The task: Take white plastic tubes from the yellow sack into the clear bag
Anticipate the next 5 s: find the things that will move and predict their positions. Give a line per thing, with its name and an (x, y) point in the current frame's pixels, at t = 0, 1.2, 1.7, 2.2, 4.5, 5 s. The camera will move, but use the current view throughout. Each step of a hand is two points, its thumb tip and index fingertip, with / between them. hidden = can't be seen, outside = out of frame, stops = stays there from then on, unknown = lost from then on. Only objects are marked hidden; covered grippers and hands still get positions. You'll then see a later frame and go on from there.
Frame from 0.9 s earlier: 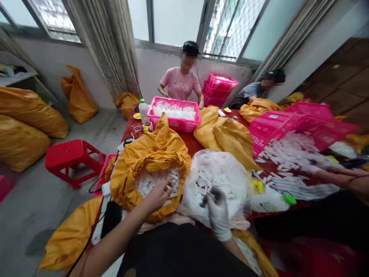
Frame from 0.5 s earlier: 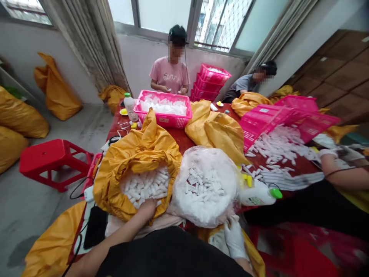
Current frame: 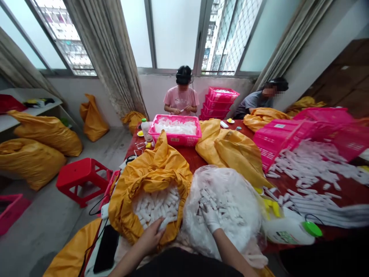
white plastic tube: (165, 223) (175, 230) hidden hidden hidden hidden
left hand: (163, 231)/(165, 220) (181, 238)/(187, 231) (175, 198)/(174, 198) (169, 220)/(170, 207) (170, 203)/(175, 198) (168, 206)/(173, 199)

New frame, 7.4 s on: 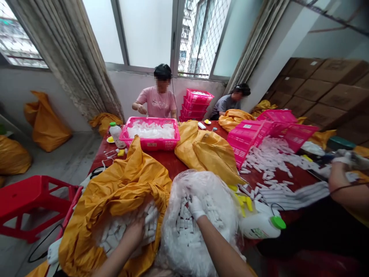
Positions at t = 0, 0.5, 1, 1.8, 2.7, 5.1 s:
white plastic tube: hidden (141, 233) (136, 222) (138, 229) (149, 250) hidden
left hand: (143, 229)/(146, 219) (141, 243)/(145, 225) (136, 228)/(141, 218) (130, 225)/(130, 217) (147, 262)/(156, 246) (155, 264)/(161, 246)

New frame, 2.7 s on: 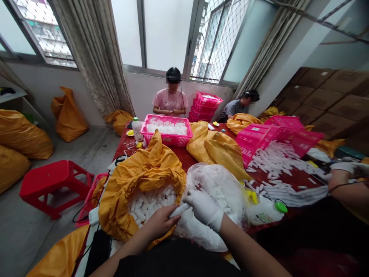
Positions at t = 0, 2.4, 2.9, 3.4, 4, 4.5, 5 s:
white plastic tube: hidden (182, 215) (184, 215) (186, 224) (208, 230) hidden hidden
right hand: (191, 206)/(182, 205) (202, 201)/(197, 193) (191, 209)/(189, 205) (192, 215)/(191, 212) (209, 216)/(212, 214) unknown

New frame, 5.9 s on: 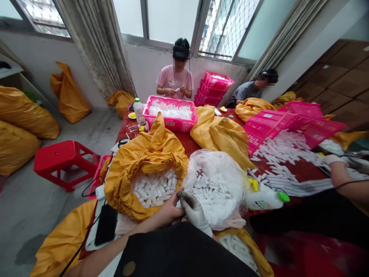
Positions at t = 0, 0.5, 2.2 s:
white plastic tube: (179, 203) (198, 201) hidden
left hand: (188, 212)/(186, 192) (206, 206)/(202, 204) (185, 203)/(185, 199)
right hand: (182, 198)/(181, 195) (205, 198)/(204, 195) unknown

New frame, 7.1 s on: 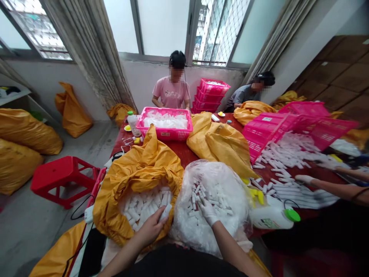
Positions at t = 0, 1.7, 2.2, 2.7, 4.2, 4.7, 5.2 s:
left hand: (167, 217)/(169, 208) (160, 224)/(163, 225) (173, 189)/(173, 188) (162, 208)/(163, 205) (164, 224)/(167, 223) (160, 202)/(163, 196) (173, 219)/(178, 211)

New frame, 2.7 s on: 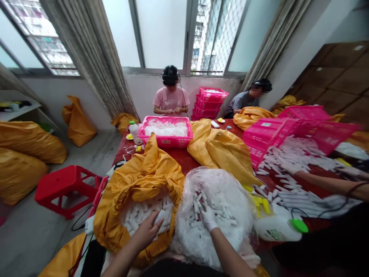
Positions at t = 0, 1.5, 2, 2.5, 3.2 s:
left hand: (162, 218)/(163, 215) (164, 235)/(167, 234) (161, 211)/(164, 205) (173, 230)/(178, 221) (181, 236)/(185, 232)

